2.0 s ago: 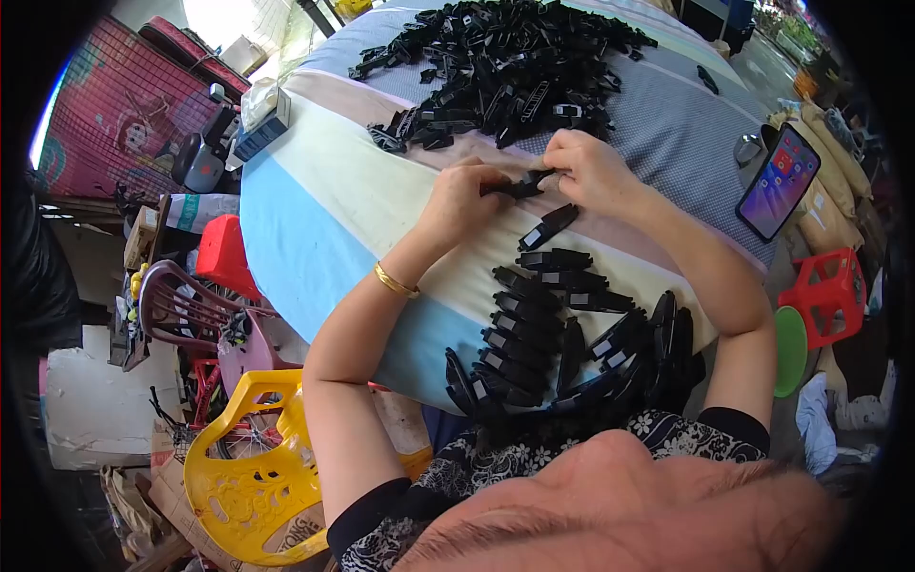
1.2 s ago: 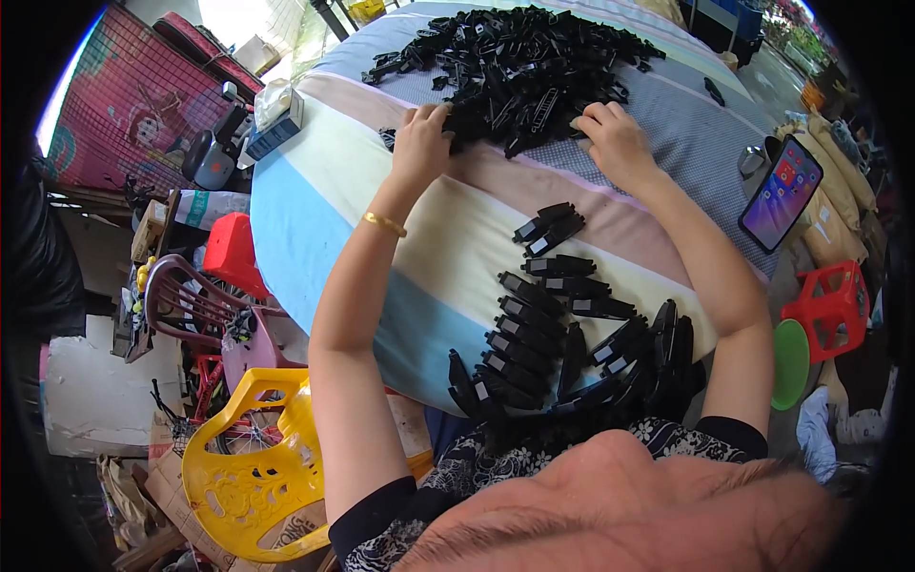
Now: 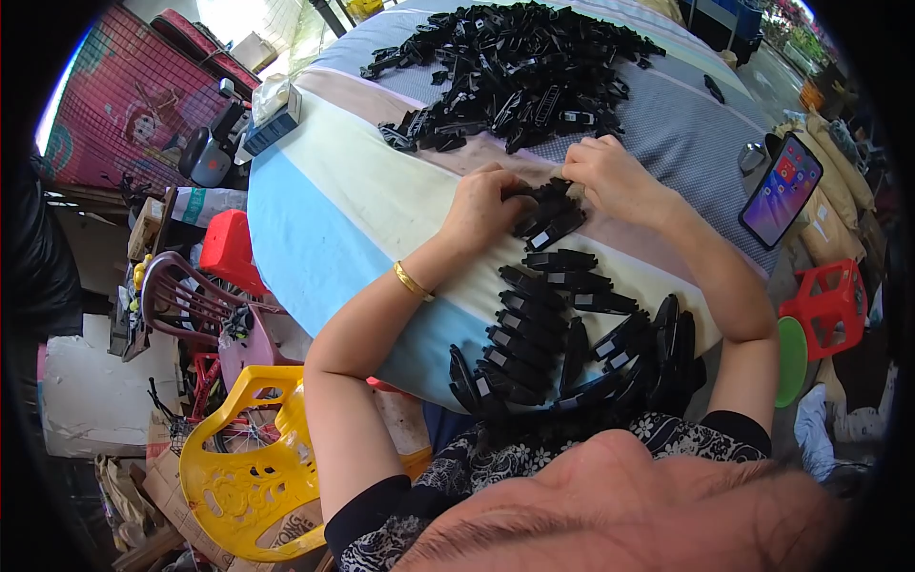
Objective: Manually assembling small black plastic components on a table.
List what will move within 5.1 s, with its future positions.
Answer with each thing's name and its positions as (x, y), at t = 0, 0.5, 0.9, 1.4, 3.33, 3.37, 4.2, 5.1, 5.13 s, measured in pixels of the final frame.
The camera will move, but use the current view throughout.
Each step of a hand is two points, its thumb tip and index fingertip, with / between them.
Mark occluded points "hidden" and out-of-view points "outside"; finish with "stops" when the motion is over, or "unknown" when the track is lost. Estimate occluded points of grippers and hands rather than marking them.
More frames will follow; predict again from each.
black plastic housing: (532, 193) (548, 224) (548, 224) hidden hidden hidden hidden hidden hidden
black plastic housing: hidden hidden hidden (555, 201) (539, 221) (540, 221) (557, 234) stops
black plastic housing: hidden hidden hidden hidden (482, 190) (482, 190) (509, 187) (522, 204) (531, 207)
left hand: (524, 203)/(518, 190) (487, 163)/(497, 144) (466, 139)/(463, 131) (546, 209)/(555, 189) (524, 226)/(534, 209) (526, 228)/(533, 212) (492, 191)/(501, 180) (524, 188)/(537, 179) (527, 193)/(540, 187)
right hand: (582, 186)/(566, 180) (579, 149)/(581, 142) (585, 131)/(585, 113) (589, 66)/(609, 60) (591, 213)/(579, 204) (589, 215)/(579, 206) (625, 137)/(619, 115) (605, 216)/(586, 201) (601, 210)/(583, 194)

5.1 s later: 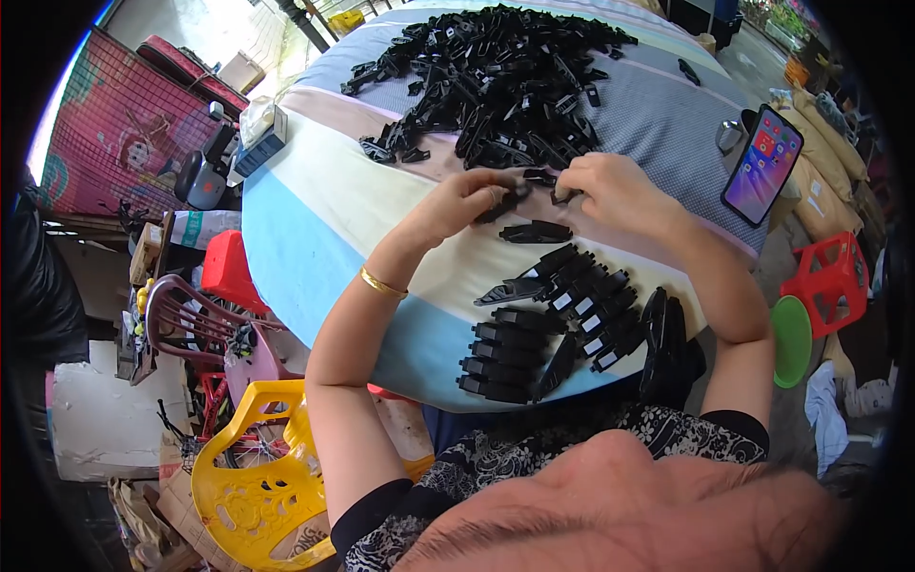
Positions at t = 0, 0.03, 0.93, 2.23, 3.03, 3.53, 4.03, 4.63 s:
black plastic housing: (499, 206) (508, 208) (531, 230) (533, 237) (533, 237) hidden hidden hidden
black plastic housing: hidden hidden hidden (519, 205) (531, 224) (531, 224) (531, 224) hidden
black plastic housing: hidden hidden hidden hidden (466, 135) (484, 206) (513, 211) (541, 229)
small black plastic clip: hidden hidden hidden hidden (594, 126) (538, 216) (542, 200) hidden
left hand: (499, 190)/(512, 180) (502, 194)/(516, 187) (507, 238)/(514, 222) (514, 215)/(512, 199) (473, 143)/(460, 129) (473, 205)/(497, 178) (501, 222)/(506, 204) (527, 239)/(524, 220)
right hand: (582, 210)/(562, 197) (577, 205)/(558, 190) (542, 221)/(546, 204) (585, 197)/(571, 190) (580, 135)/(591, 124) (543, 233)/(539, 217) (559, 205)/(549, 192) (592, 238)/(580, 229)

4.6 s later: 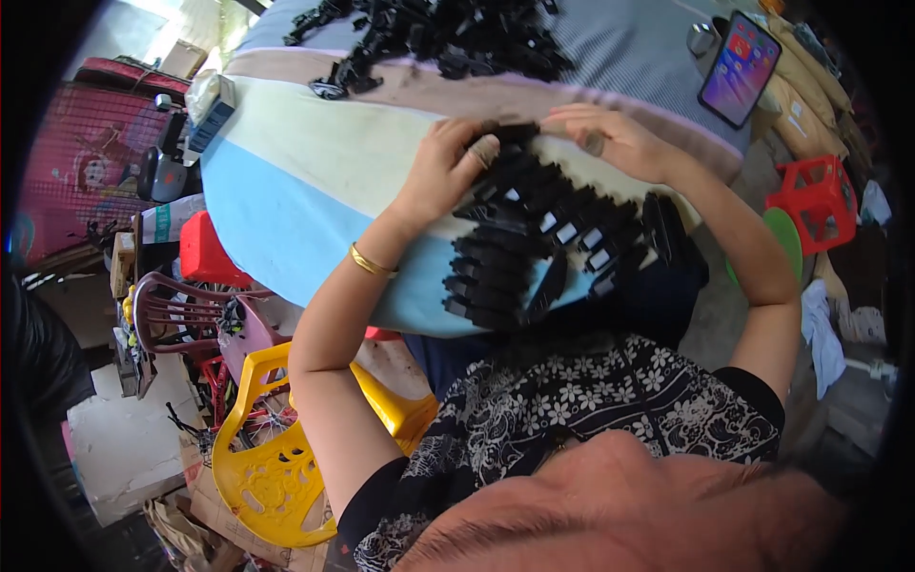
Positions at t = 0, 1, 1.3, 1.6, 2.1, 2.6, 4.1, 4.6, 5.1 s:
pile of black plastic parts: (450, 29) (450, 29) (450, 29) (450, 29) outside (449, 33) (439, 46) stops
black plastic housing: hidden hidden hidden hidden hidden hidden (546, 206) (534, 210) (547, 231)
small black plastic clip: hidden hidden hidden hidden hidden hidden (586, 193) (554, 212) hidden
left hand: (495, 146)/(490, 128) (552, 372)/(552, 348) (461, 199)/(450, 161) (330, 64)/(316, 66) outside (447, 49)/(434, 26) (513, 210)/(532, 191) (524, 222)/(530, 205) (538, 165)/(549, 149)
right hand: (565, 138)/(550, 132) (599, 356)/(612, 342) (625, 128)/(614, 110) outside outside (476, 22)/(483, 14) (589, 207)/(594, 187) (573, 216)/(568, 208) (597, 66)/(592, 47)

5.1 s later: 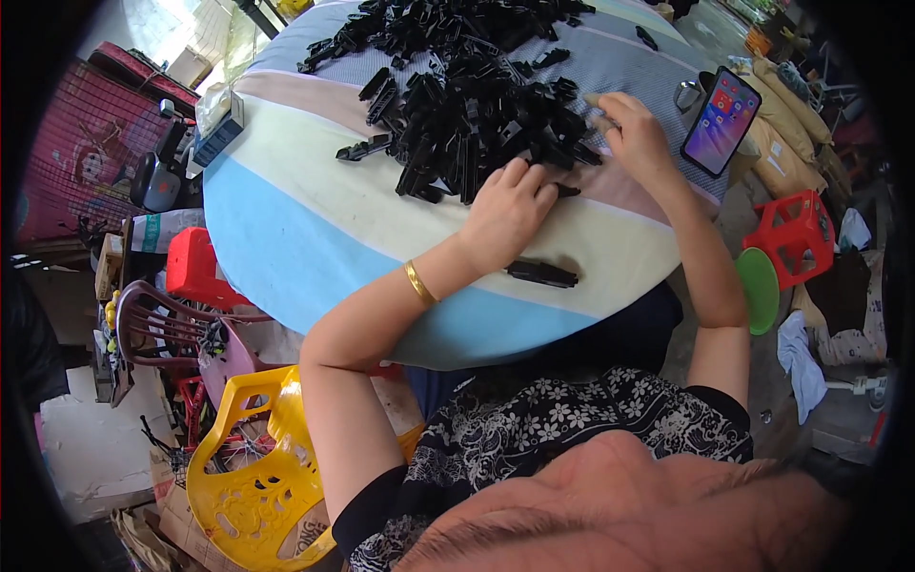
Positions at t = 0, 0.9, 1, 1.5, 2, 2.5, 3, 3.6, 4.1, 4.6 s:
black plastic housing: (550, 187) (540, 227) (538, 228) (538, 231) (549, 265) stops
black plastic housing: hidden hidden hidden hidden hidden (533, 207) (539, 230) (535, 233) (545, 246) (545, 246)
black plastic housing: hidden hidden hidden hidden hidden hidden hidden hidden (464, 170) (527, 216)
small black plastic clip: hidden (577, 206) (568, 224) (553, 233) hidden hidden hidden hidden hidden hidden
small black plastic clip: hidden hidden hidden hidden hidden (572, 192) (576, 213) (552, 231) hidden hidden
left hand: (533, 212)/(544, 198) (515, 232)/(532, 215) (522, 236)/(531, 216) (531, 245)/(526, 229) (491, 201)/(495, 173) (525, 242)/(532, 220) (512, 234)/(525, 217) (527, 246)/(522, 230) (475, 181)/(451, 154) (504, 223)/(507, 204)
right hand: (591, 121)/(589, 102) (594, 214)/(590, 199) (586, 233)/(574, 218) (571, 232)/(563, 226) (537, 156)/(545, 143) (581, 194)/(562, 177) (585, 226)/(587, 210) (563, 238)/(562, 227) (526, 164)/(525, 147) (540, 146)/(545, 133)

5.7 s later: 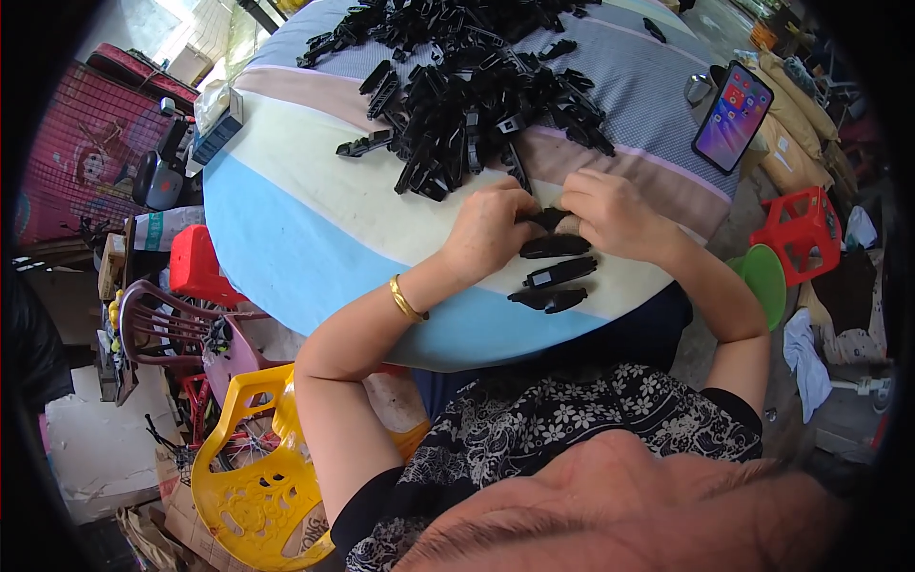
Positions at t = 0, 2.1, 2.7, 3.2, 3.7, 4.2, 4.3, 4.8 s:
black plastic housing: (540, 219) (554, 264) stops
black plastic housing: hidden hidden (525, 189) (520, 208) (530, 201) (529, 225) (537, 239) (537, 239)
small black plastic clip: hidden hidden (571, 146) (587, 204) (553, 196) hidden hidden hidden
left hand: (533, 233)/(529, 218) (511, 220)/(517, 201) (497, 208)/(510, 175) (498, 200)/(514, 178) (509, 213)/(514, 195) (518, 232)/(508, 211) (518, 234)/(501, 210) (470, 176)/(455, 160)
right hand: (574, 223)/(573, 212) (555, 226)/(558, 210) (567, 161)/(558, 150) (596, 214)/(592, 199) (565, 201)/(563, 190) (550, 207)/(547, 199) (540, 190)/(536, 184) (506, 153)/(490, 142)

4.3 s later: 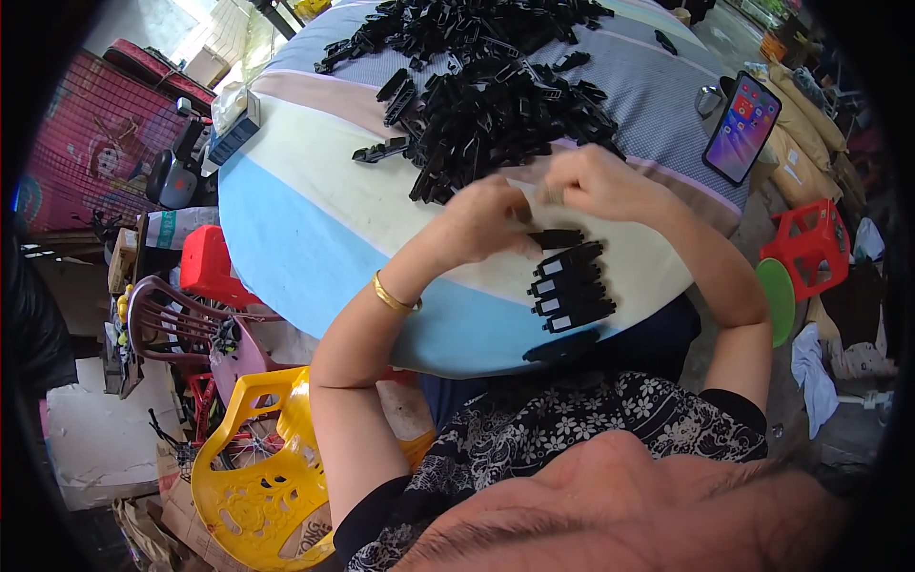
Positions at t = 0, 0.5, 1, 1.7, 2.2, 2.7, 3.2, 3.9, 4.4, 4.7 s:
black plastic housing: hidden (480, 165) (517, 206) (534, 214) (541, 232) (541, 232) (541, 232) (541, 232) hidden hidden
black plastic housing: hidden hidden hidden hidden (430, 144) (534, 202) (529, 208) (552, 258) stops
black plastic housing: hidden hidden hidden hidden hidden hidden hidden (469, 146) (510, 199) (520, 205)
small black plastic clip: hidden hidden (561, 174) (552, 211) hidden hidden hidden hidden hidden hidden
small black plastic clip: hidden hidden hidden hidden (539, 166) (560, 179) (546, 205) hidden hidden hidden
small black plastic clip: hidden hidden hidden hidden hidden hidden hidden (556, 147) (549, 229) (548, 197)
left hand: (529, 242)/(513, 218) (483, 184)/(469, 167) (486, 208)/(509, 189) (526, 232)/(519, 216) (442, 166)/(425, 142) (518, 212)/(511, 197) (525, 225)/(519, 205) (466, 171)/(454, 152) (494, 208)/(513, 182) (507, 214)/(509, 198)
right hand: (552, 199)/(548, 193) (519, 162)/(503, 150) (571, 170)/(560, 156) (568, 207)/(557, 201) (550, 170)/(531, 150) (580, 184)/(567, 171) (565, 203)/(554, 198) (568, 159)/(555, 143) (575, 233)/(546, 218) (563, 206)/(548, 190)

